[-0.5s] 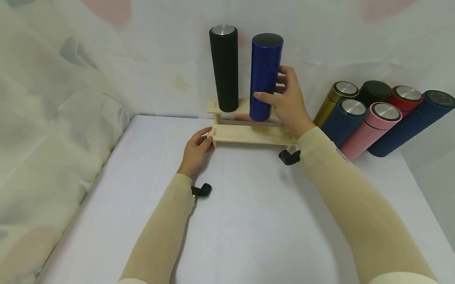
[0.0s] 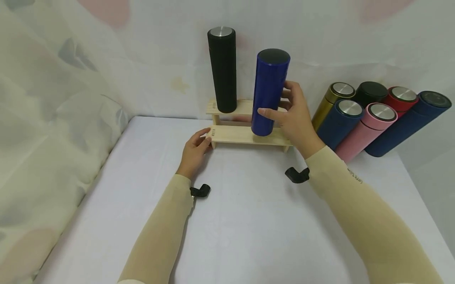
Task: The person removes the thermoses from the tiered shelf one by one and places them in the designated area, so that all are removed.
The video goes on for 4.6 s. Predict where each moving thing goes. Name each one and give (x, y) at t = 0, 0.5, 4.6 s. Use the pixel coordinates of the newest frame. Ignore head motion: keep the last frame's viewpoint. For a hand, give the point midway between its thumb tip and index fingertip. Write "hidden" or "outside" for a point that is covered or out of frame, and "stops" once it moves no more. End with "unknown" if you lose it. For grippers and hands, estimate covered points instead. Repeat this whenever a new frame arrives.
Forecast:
glossy blue thermos with dark lid: (269, 93) (275, 121) (429, 127)
right hand: (264, 93) (271, 124) (440, 121)

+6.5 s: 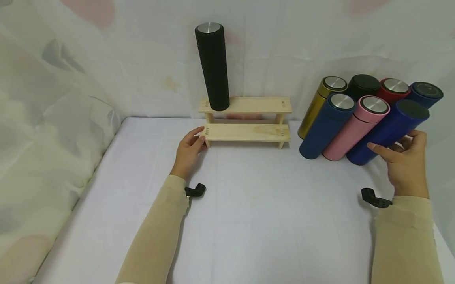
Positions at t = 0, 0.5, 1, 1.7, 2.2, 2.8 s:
right hand: (380, 134) (378, 133) (393, 128) (428, 117) (418, 108) (364, 107)

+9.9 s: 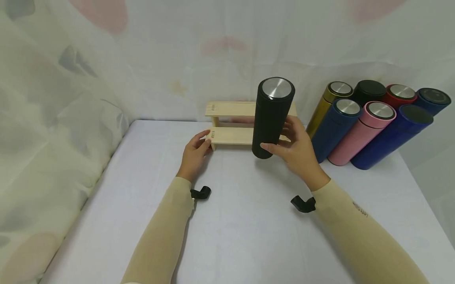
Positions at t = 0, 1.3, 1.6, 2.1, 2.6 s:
black thermos with silver lid: (271, 118) (354, 149) (372, 151) (403, 152) hidden
right hand: (265, 130) (340, 161) (356, 163) (392, 161) unknown

